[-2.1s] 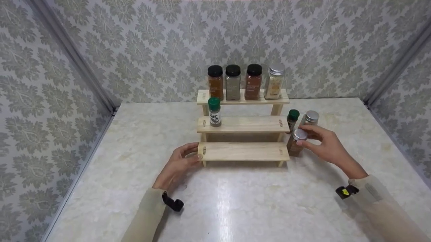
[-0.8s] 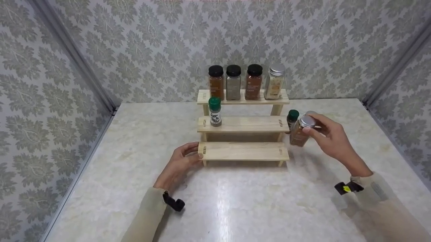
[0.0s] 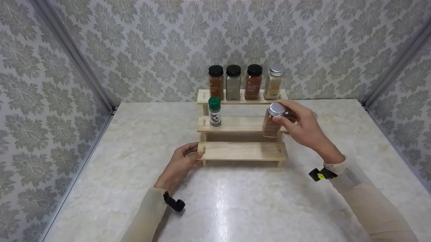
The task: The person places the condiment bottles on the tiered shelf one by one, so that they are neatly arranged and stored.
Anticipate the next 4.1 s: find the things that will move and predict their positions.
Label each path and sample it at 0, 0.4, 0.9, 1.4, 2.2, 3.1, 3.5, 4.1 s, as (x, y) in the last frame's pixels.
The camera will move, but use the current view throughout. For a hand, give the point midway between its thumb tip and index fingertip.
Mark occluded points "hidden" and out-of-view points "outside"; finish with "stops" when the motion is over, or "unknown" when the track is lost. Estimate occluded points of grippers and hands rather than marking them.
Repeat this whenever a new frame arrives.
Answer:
silver-capped jar of brown spice: (273, 120) (251, 113) (235, 112) stops
right hand: (269, 110) (246, 103) (230, 100) (226, 100) (230, 97) (296, 99) (304, 109) (303, 116)

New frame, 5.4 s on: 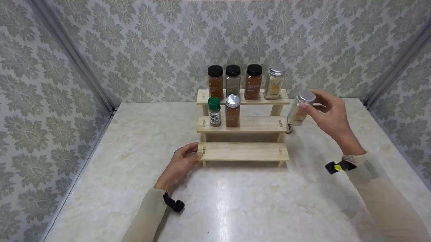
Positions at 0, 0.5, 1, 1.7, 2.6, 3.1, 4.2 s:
silver-capped jar of pale spice: (300, 108) (274, 107) (256, 112) stops
right hand: (298, 98) (270, 97) (251, 101) (248, 102) (275, 99) (290, 102) (287, 112)

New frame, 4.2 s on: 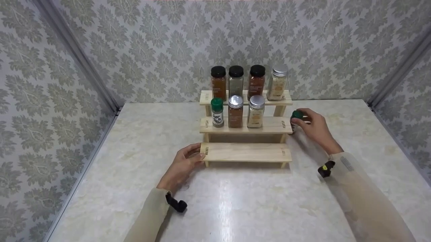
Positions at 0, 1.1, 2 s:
small green-capped bottle of red spice: (295, 122) (292, 110) (275, 113)
right hand: (290, 113) (288, 98) (270, 102)

